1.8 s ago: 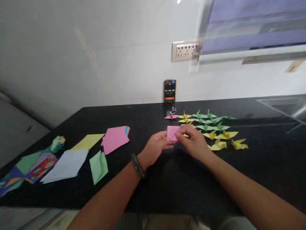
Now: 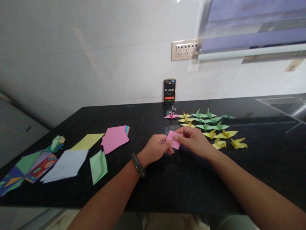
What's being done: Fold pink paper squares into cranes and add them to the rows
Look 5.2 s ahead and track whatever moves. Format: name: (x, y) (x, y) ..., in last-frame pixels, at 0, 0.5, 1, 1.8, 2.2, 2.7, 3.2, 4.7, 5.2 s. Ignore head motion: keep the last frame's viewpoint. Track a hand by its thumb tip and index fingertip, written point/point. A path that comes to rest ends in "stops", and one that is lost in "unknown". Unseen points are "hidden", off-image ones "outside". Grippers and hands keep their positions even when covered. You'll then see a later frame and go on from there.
left hand: (175, 141)/(174, 147) (168, 131)/(168, 135) (171, 135)/(172, 135) (170, 135)/(168, 140) (172, 135)/(170, 143) (174, 137)/(170, 145) (175, 139)/(171, 147) (172, 136)/(173, 136) (170, 134)/(170, 134)
right hand: (175, 137)/(175, 135) (170, 142)/(173, 146) (168, 143)/(171, 147) (168, 143)/(170, 147) (171, 138)/(175, 144) (173, 135)/(173, 140) (173, 135)/(176, 141) (175, 136)/(176, 139) (173, 136)/(174, 136)

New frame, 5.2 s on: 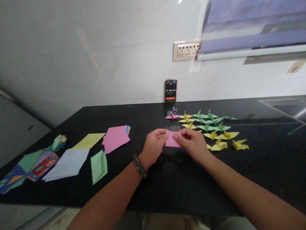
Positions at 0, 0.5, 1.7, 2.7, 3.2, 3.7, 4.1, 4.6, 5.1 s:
left hand: (171, 134)/(171, 134) (169, 133)/(171, 134) (171, 133)/(169, 135) (174, 138)/(172, 138) (172, 134)/(170, 140) (173, 135)/(172, 137) (171, 134)/(170, 138) (174, 136)/(170, 138) (173, 136)/(172, 140)
right hand: (174, 136)/(175, 136) (176, 141)/(167, 137) (172, 143)/(173, 143) (173, 142)/(174, 144) (173, 141)/(175, 146) (173, 141)/(175, 147) (173, 142)/(175, 147) (174, 141)/(177, 146) (174, 138)/(176, 144)

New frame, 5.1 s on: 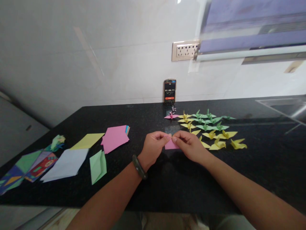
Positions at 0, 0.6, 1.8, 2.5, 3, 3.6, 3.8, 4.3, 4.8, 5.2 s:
small folded pink paper: (170, 144) (173, 139) (173, 133) (170, 141) (170, 139) (170, 140) stops
left hand: (172, 135)/(171, 140) (173, 136)/(174, 140) (176, 137)/(175, 137) (174, 137)/(171, 136) (172, 135)/(173, 136) (171, 135)/(172, 136) (171, 135)/(172, 136) (172, 135)/(171, 140) (170, 133)/(171, 133) (170, 133)/(171, 135)
right hand: (173, 138)/(174, 143) (177, 136)/(174, 131) (177, 134)/(176, 137) (169, 139)/(172, 142) (170, 139)/(172, 142) (171, 139)/(172, 144) (170, 140)/(171, 145) (170, 141)/(170, 147) stops

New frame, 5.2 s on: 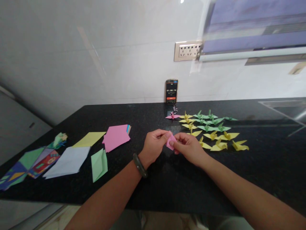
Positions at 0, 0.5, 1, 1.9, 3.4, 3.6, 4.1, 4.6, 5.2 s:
small folded pink paper: (171, 142) (170, 143) (171, 143) (174, 136) (174, 139) (174, 139) (177, 141) (176, 143) (175, 145)
left hand: (171, 133)/(172, 135) (172, 134)/(171, 137) (173, 134)/(172, 134) (176, 137)/(176, 138) (179, 139)/(177, 137) (179, 140)/(178, 146) (178, 144)/(174, 152) stops
right hand: (169, 142)/(173, 145) (169, 143)/(172, 146) (170, 142)/(173, 146) (172, 138)/(175, 141) (176, 135)/(175, 140) (175, 135)/(174, 139) (171, 140)/(174, 142) (175, 136)/(175, 141) (174, 136)/(179, 144)

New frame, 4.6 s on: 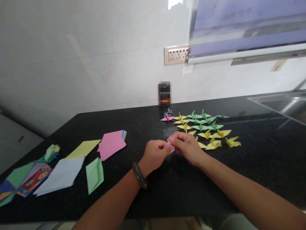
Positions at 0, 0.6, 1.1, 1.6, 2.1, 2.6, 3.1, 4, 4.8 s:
small folded pink paper: (171, 145) (170, 147) (166, 141) (166, 136) (169, 141) (166, 144) (168, 137) (169, 146) (170, 144)
left hand: (174, 145)/(172, 155) (175, 146)/(171, 156) (167, 137)/(166, 144) (168, 139)/(167, 141) (171, 140)/(169, 144) (167, 137)/(166, 140) (168, 138)/(167, 138) (169, 141)/(167, 141) (169, 139)/(164, 136)
right hand: (169, 139)/(170, 144) (169, 139)/(174, 146) (170, 139)/(173, 144) (170, 136)/(173, 143) (173, 136)/(176, 144) (167, 148)/(174, 152) (169, 138)/(170, 138) (171, 141)/(170, 140) (172, 139)/(171, 138)

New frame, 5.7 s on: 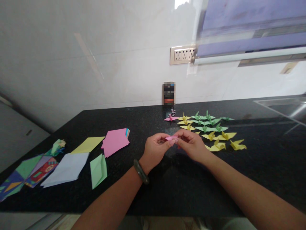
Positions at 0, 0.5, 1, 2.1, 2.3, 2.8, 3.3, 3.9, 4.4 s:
left hand: (174, 141)/(172, 139) (173, 139)/(173, 141) (171, 139)/(171, 144) (170, 136)/(170, 142) (170, 136)/(169, 143) (178, 145)/(171, 138) (171, 136)/(171, 137) (172, 138)/(170, 136) (173, 139)/(169, 137)
right hand: (173, 139)/(173, 140) (173, 140)/(174, 142) (171, 142)/(173, 144) (173, 138)/(174, 144) (173, 139)/(174, 146) (172, 137)/(177, 142) (174, 133)/(176, 141) (174, 137)/(175, 139) (173, 138)/(172, 136)

